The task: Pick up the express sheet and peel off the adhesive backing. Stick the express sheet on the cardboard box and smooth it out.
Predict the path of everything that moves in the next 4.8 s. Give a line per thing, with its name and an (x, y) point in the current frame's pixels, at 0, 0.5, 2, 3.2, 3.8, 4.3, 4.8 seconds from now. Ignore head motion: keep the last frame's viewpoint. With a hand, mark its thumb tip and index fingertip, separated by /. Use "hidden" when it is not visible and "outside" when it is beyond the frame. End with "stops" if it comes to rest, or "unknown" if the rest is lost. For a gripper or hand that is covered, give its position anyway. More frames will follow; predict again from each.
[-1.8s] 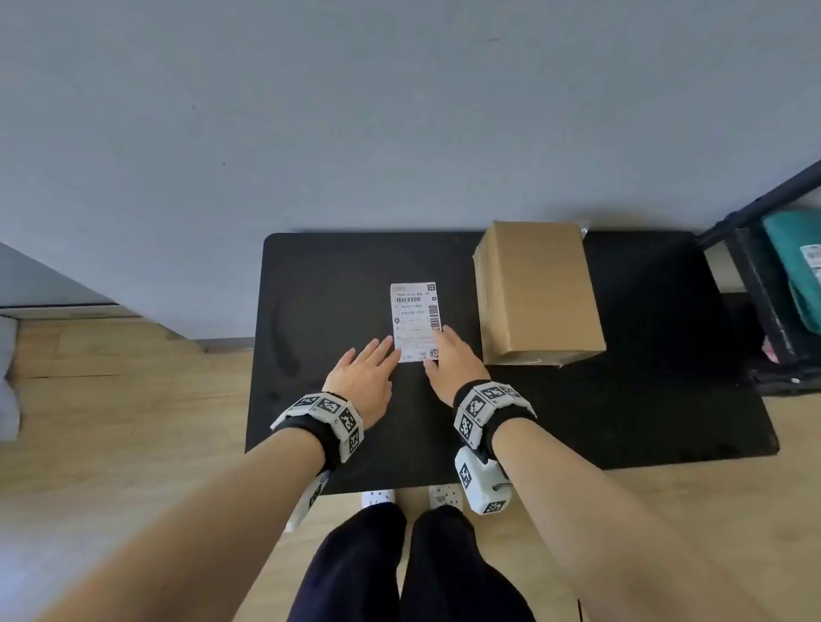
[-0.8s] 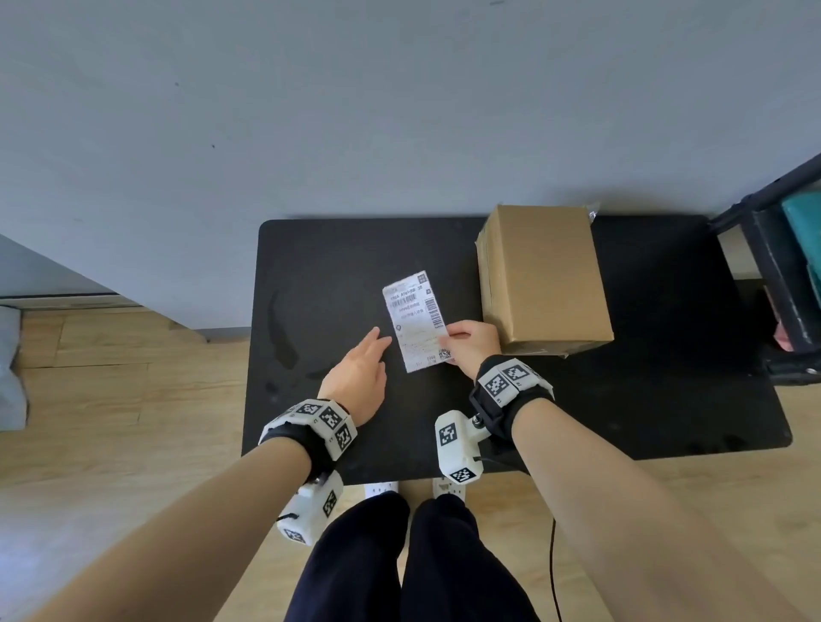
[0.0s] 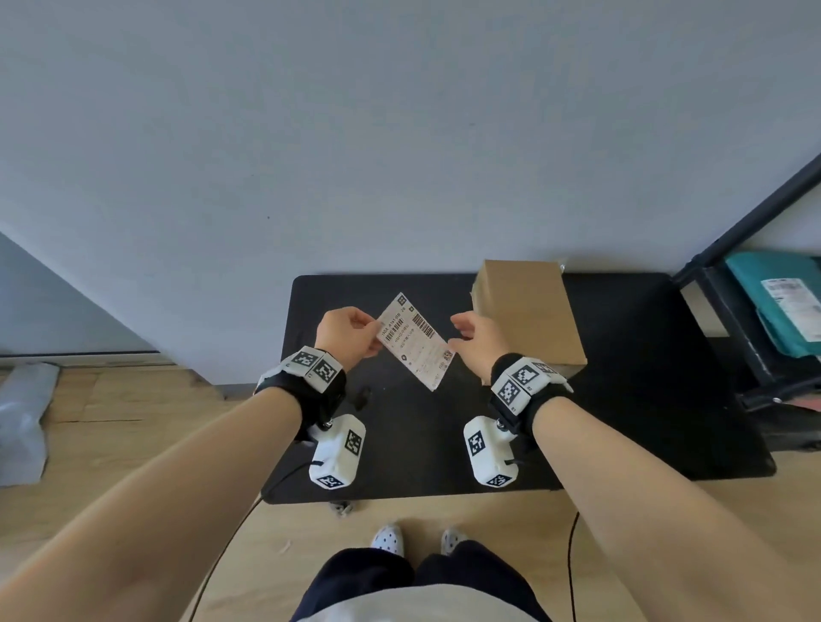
white printed shipping label: (416, 341) (408, 366) (393, 364) (469, 318) (444, 291) (445, 298) (513, 289)
white backing paper: hidden hidden (390, 368) (391, 365) (400, 350) stops
left hand: (378, 323)/(379, 328) (399, 320)/(398, 327) (394, 317)/(396, 323) (352, 342)/(353, 345) (453, 313)/(430, 303) (427, 293)/(422, 297) (494, 288)/(492, 291)
right hand: (452, 341)/(451, 320) (403, 331)/(395, 325) (404, 322)/(403, 323) (493, 301)/(491, 303) (463, 285)/(454, 291) (460, 286)/(462, 281) (531, 296)/(529, 297)

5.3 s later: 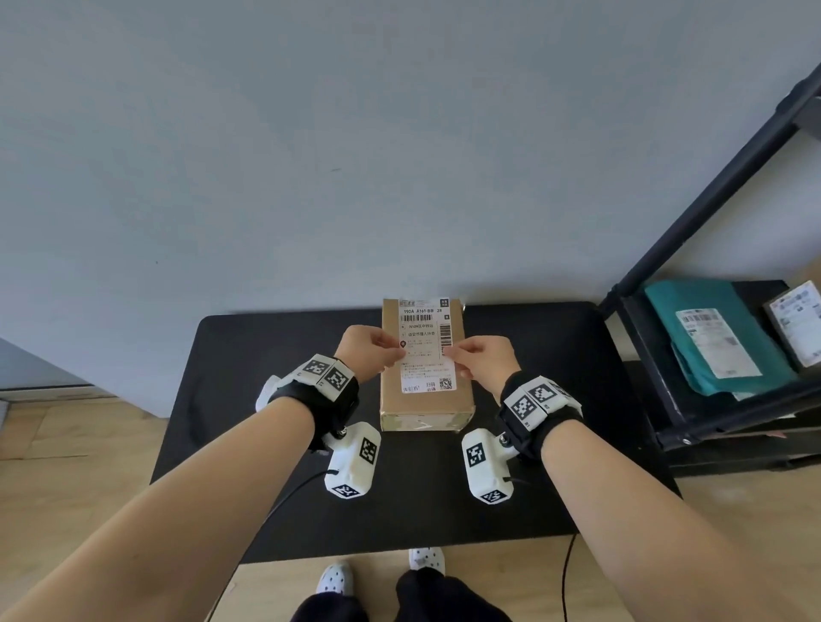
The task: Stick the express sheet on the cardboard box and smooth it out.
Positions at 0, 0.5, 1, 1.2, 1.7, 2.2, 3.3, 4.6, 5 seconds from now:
left hand: (402, 351)/(401, 352) (399, 352)/(381, 342) (398, 353)/(389, 344) (397, 355)/(391, 345) (403, 382)/(390, 340) (401, 404)/(384, 340) stops
right hand: (448, 351)/(447, 352) (440, 351)/(458, 341) (442, 353)/(454, 344) (442, 354)/(453, 344) (437, 355)/(442, 337) (432, 345)/(439, 318) (403, 400)/(397, 367) (444, 374)/(441, 347) (429, 346)/(433, 319)

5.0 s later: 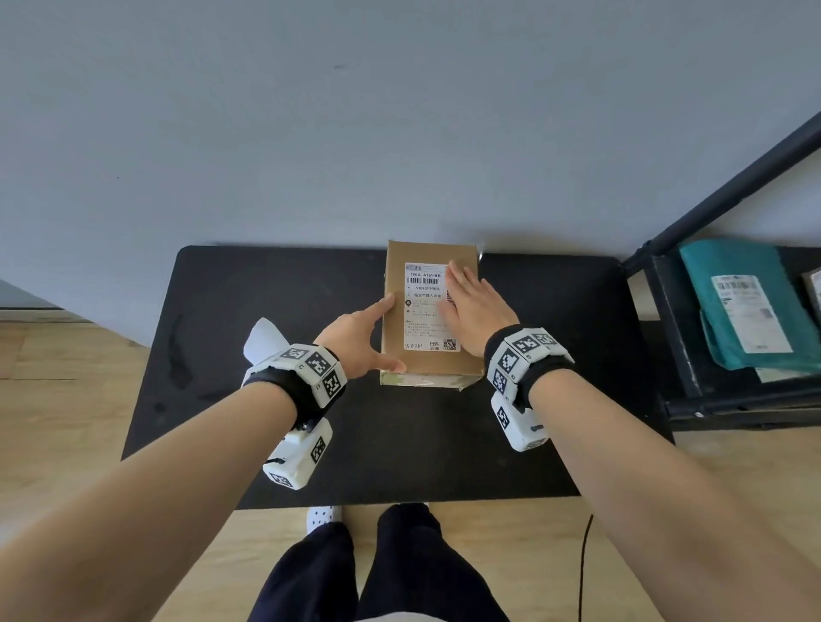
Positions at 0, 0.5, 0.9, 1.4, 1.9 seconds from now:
left hand: (402, 367)/(388, 293) (404, 367)/(389, 293) (402, 368)/(392, 291) (421, 345)/(392, 297) (406, 327)/(394, 272)
right hand: (439, 300)/(445, 268) (405, 319)/(405, 280) (430, 382)/(417, 337) (438, 343)/(478, 300) (470, 332)/(477, 290)

